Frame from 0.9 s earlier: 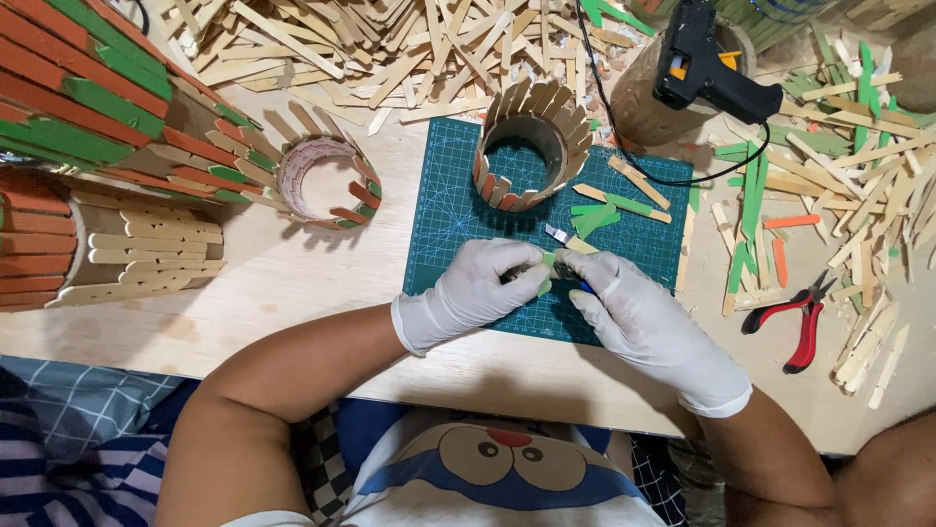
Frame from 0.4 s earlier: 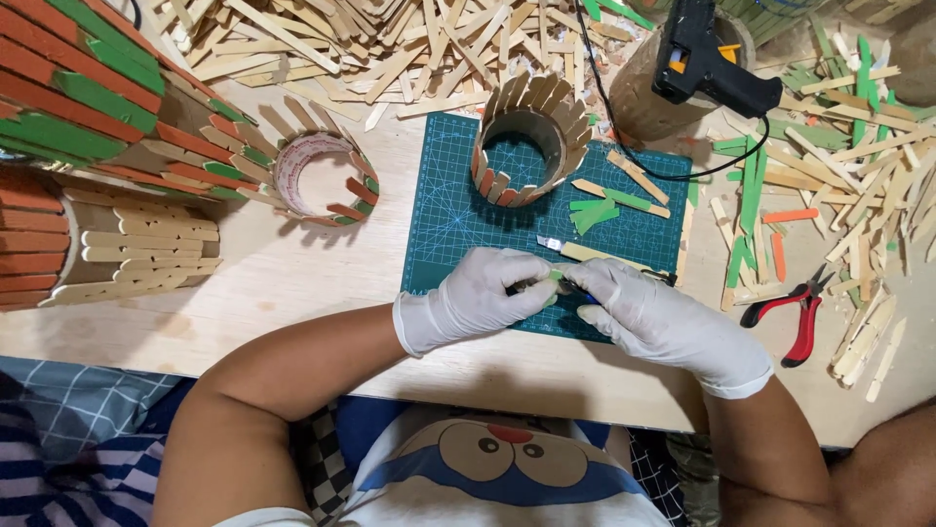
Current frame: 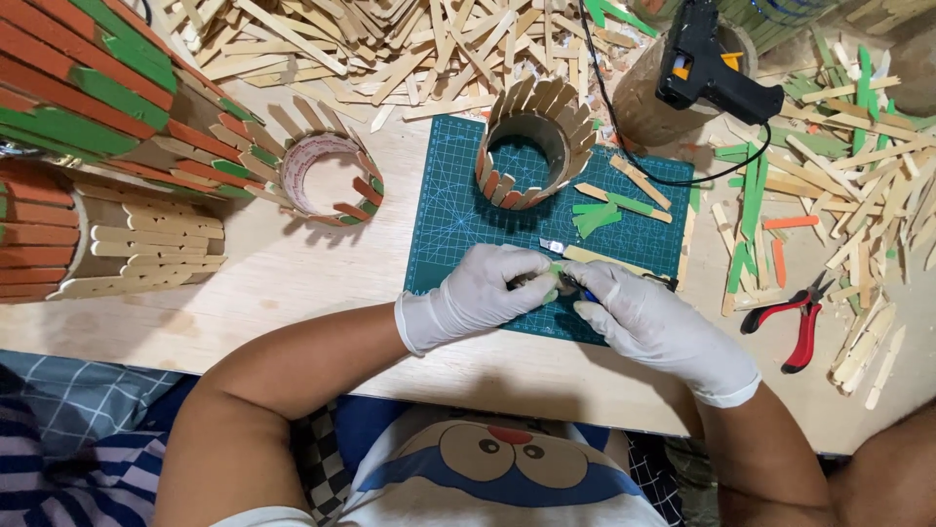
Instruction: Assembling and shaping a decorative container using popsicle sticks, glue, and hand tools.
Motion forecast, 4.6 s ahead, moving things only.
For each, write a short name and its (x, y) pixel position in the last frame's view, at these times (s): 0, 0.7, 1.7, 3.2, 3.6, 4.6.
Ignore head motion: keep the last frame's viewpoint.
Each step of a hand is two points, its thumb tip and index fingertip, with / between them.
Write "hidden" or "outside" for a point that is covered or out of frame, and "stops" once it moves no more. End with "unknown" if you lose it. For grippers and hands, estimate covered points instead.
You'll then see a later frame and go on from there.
small green popsicle stick piece: (554, 269) (558, 273) (560, 276) (559, 261) (556, 246) (552, 234)
blue-handled cutting pliers: (576, 288) (577, 288) (582, 291) (579, 275) (573, 255) (573, 244)
left hand: (553, 271)/(541, 293) (553, 272)/(543, 296) (555, 284)/(555, 292) (554, 268)/(554, 280) (559, 252)/(543, 279) (555, 250)/(531, 281)
right hand: (582, 308)/(555, 268) (586, 306)/(565, 278) (590, 304)/(572, 296) (576, 286)/(575, 278) (573, 268)/(576, 253) (571, 252)/(578, 254)

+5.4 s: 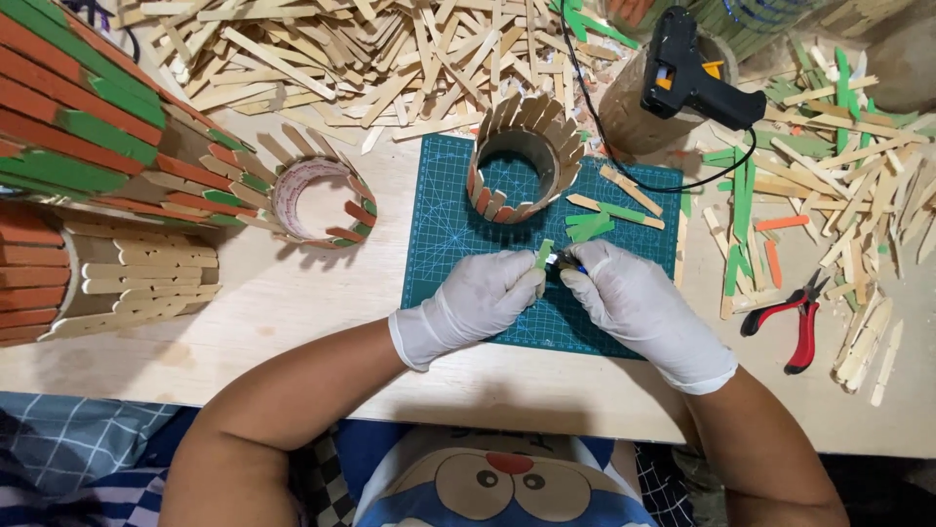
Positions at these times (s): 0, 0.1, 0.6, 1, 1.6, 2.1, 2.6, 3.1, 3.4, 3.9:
right hand: (563, 274)/(575, 266) (564, 272)/(575, 266) (557, 268)/(573, 265) (563, 272)/(562, 249) (574, 265)/(559, 261) (575, 271)/(558, 258) (572, 271)/(554, 258) (569, 268)/(550, 264) stops

